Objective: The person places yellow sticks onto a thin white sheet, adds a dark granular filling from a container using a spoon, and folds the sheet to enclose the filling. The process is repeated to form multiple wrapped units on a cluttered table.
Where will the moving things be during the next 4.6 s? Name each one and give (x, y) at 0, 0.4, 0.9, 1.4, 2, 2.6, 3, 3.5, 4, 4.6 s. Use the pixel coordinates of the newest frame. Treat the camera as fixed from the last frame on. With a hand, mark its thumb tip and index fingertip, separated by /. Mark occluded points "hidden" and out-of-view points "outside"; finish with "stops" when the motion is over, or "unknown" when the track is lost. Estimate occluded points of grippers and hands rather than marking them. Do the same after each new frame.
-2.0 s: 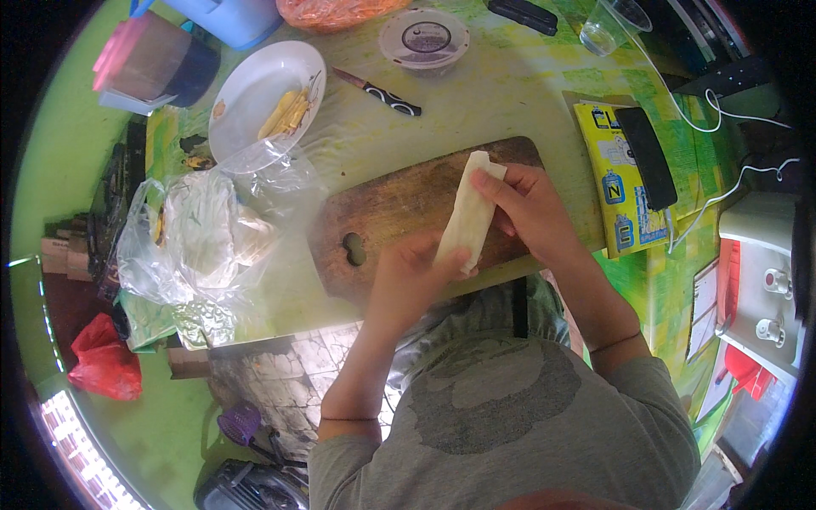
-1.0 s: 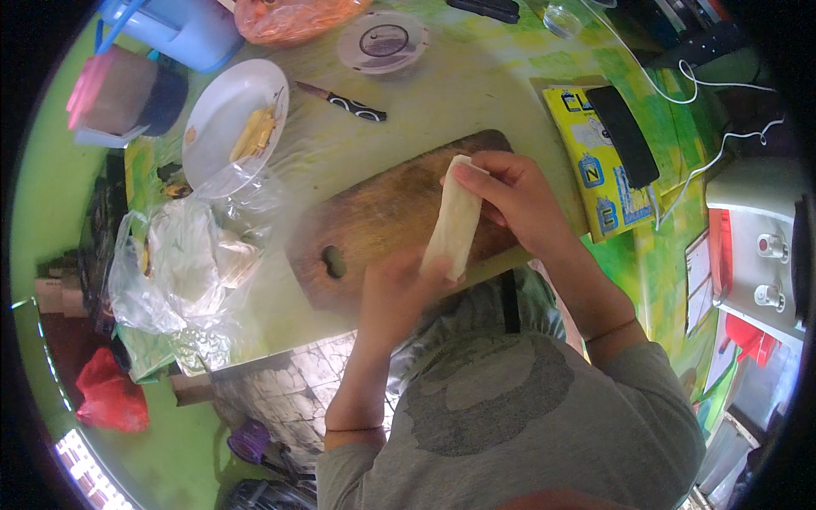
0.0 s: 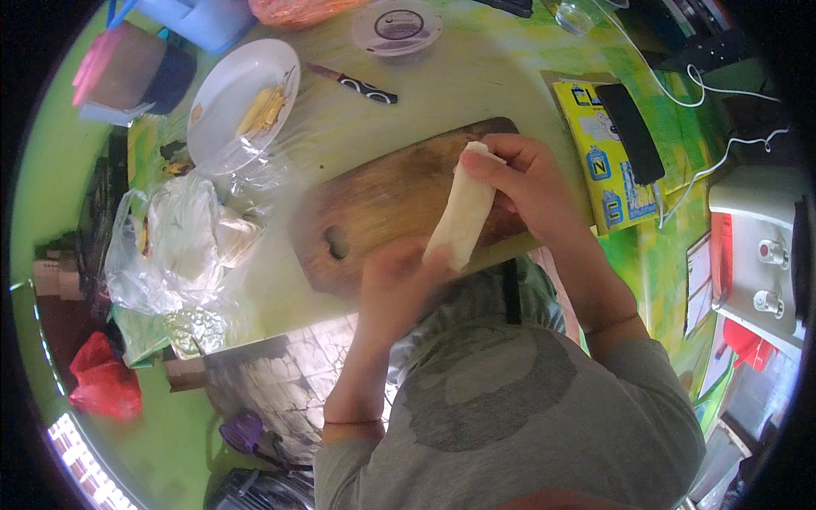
rolled white wrapper parcel: (464, 208) (454, 182) (413, 204) (404, 198) (315, 95) (253, 93) (232, 98) stops
left hand: (439, 249)/(446, 246) (407, 235)/(420, 223) (408, 221)/(420, 207) (408, 220)/(388, 194) (366, 250)/(320, 216) (368, 250)/(326, 228) (362, 250)/(324, 225) (334, 322)/(329, 320) (216, 301)/(194, 281) (219, 302)/(200, 288)
right hand: (461, 158)/(455, 167) (465, 154)/(458, 153) (445, 280)/(435, 249) (405, 217)/(397, 195) (304, 80)/(302, 76) (250, 96)/(246, 94) (218, 70)/(219, 65) (299, 208)/(284, 218) (215, 244)/(202, 241) (194, 253)/(193, 243)

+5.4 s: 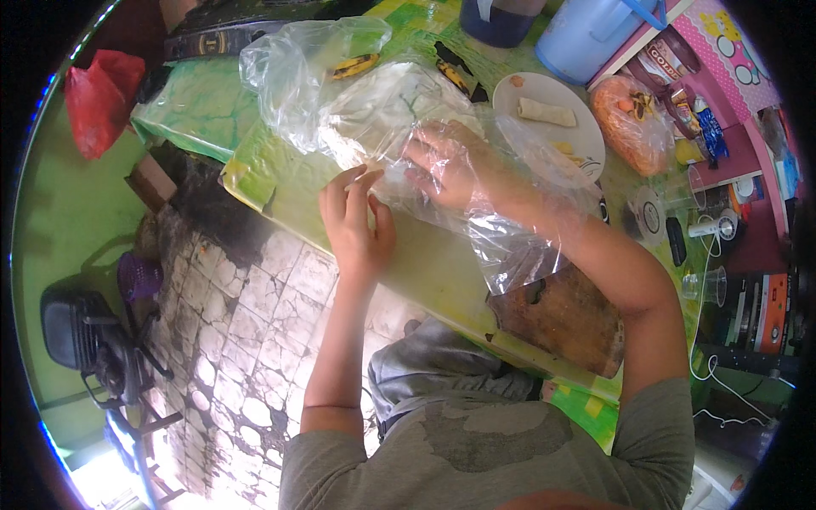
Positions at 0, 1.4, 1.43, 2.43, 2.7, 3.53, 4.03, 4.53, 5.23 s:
thin round white wrapper sheet: hidden (431, 153) (436, 156) (650, 273) (686, 322) (680, 290) (585, 322) (588, 328) (581, 323)
left hand: (369, 200)/(377, 173) (365, 208)/(377, 180) (366, 207)/(377, 180) (599, 276)/(635, 218) (643, 291)/(671, 255) (630, 260)/(658, 257) (530, 378)/(554, 367) (559, 295)/(557, 275) (546, 279)/(542, 273)
right hand: (418, 176)/(408, 148) (465, 161)/(465, 151) (471, 165)/(470, 154) (678, 242)/(683, 227) (711, 286)/(712, 275) (689, 290)/(687, 285) (583, 381)/(591, 370) (603, 308)/(614, 297) (595, 315)/(607, 303)

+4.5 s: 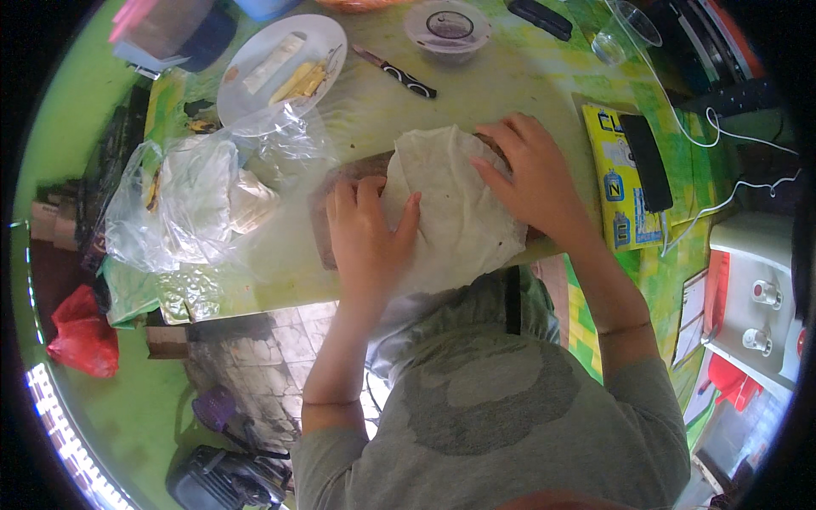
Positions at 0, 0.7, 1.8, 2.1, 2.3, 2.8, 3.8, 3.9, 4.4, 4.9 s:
thin round white wrapper sheet: (453, 210) (444, 210) (442, 196) stops
yellow banana stick: hidden hidden hidden hidden hidden hidden (303, 45) (326, 47) (451, 189) (456, 213)
left hand: (406, 198)/(382, 184) (380, 195)/(370, 195) (236, 205)/(211, 196) (226, 213)/(193, 208) (274, 237)/(257, 226) (288, 239)/(277, 222) (285, 235)/(280, 220) (290, 236)/(289, 222) (412, 225)/(401, 199) (422, 234)/(419, 217)
right hand: (478, 164)/(488, 140) (483, 176)/(492, 151) (339, 73)/(337, 65) (317, 64)/(308, 64) (315, 78)/(303, 82) (302, 110)/(299, 108) (299, 34)/(302, 23) (324, 33)/(330, 25) (474, 169)/(479, 166) (484, 213)/(495, 199)

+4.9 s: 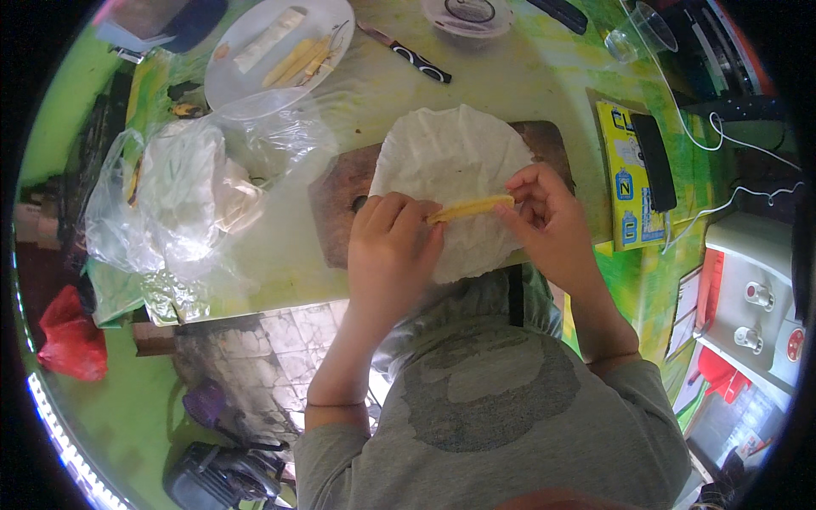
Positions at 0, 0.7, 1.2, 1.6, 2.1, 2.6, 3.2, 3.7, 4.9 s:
thin round white wrapper sheet: (456, 186) (456, 186) (456, 186) (462, 191) (466, 187) (467, 172) stops
yellow banana stick: (471, 207) (471, 223) (466, 219) (466, 219) (464, 216) (461, 189) (463, 193) (464, 201) (472, 200)
clear tub of chocolate sprinkles: (467, 19) (467, 19) (467, 19) (467, 19) (467, 19) (467, 19) (467, 19) (467, 19) (450, 11)
clear round lid with black label: (469, 9) (469, 9) (469, 9) (469, 9) (469, 9) (469, 9) (469, 9) (469, 9) (451, 6)
left hand: (433, 228)/(432, 210) (438, 244)/(434, 227) (410, 228)/(403, 205) (391, 163)/(371, 145) (386, 137)/(378, 129) (398, 167)/(396, 148) (419, 209)/(417, 194) (425, 215)/(423, 200) (417, 85)/(404, 52)
right hand: (499, 207)/(510, 192) (504, 229)/(512, 219) (523, 210)/(528, 183) (496, 148)/(510, 125) (497, 132)/(503, 119) (510, 140)/(513, 126) (495, 203)/(502, 181) (496, 211)/(501, 190) (443, 23)/outside

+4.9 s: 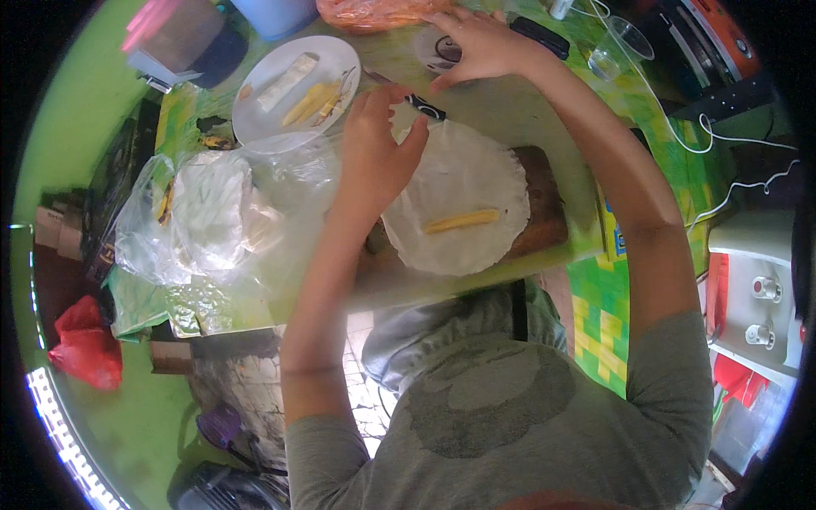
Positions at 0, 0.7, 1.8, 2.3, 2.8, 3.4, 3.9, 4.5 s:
clear tub of chocolate sprinkles: (444, 54) (439, 138) (459, 179) (463, 197) (416, 146) (409, 119) (422, 129) (422, 126)
clear round lid with black label: (446, 47) (446, 124) (469, 170) (477, 191) (406, 99) (415, 111) (433, 119) (430, 115)
left hand: (418, 123)/(405, 95) (471, 178)/(415, 85) (469, 212)/(438, 110) (455, 220)/(465, 154) (453, 177)/(413, 99) (450, 151)/(364, 83) (454, 160)/(391, 91) (457, 156)/(371, 83)
right hand: (440, 64)/(432, 11) (405, 109)/(422, 72) (383, 112)/(409, 116) (409, 185)/(435, 153) (390, 191)/(417, 142) (426, 81)/(429, 79) (428, 75)/(447, 80) (381, 16)/(404, 31)

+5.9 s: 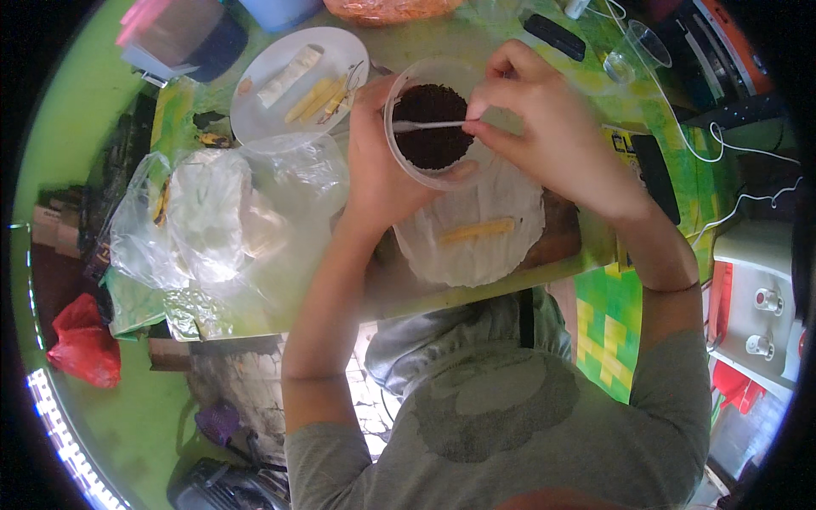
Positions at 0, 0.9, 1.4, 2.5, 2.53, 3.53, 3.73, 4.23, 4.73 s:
clear tub of chocolate sprinkles: (436, 124) (441, 124) (440, 121) (419, 106) (415, 108) (412, 100) stops
small white plastic spoon: (431, 125) (461, 127) (467, 147) (507, 154) (506, 163) (480, 224) (477, 225) (486, 222) (498, 217)
left hand: (465, 163)/(402, 84) (467, 166)/(395, 81) (467, 162)/(401, 83) (451, 147)/(380, 79) (450, 146)/(375, 78) (446, 139)/(364, 73) stops
right hand: (475, 125)/(478, 111) (504, 132)/(497, 126) (491, 140)/(483, 143) (539, 138)/(527, 141) (540, 148)/(529, 152) (501, 216)/(500, 217) (501, 218)/(500, 217) (512, 213)/(510, 214) (526, 208)/(526, 210)

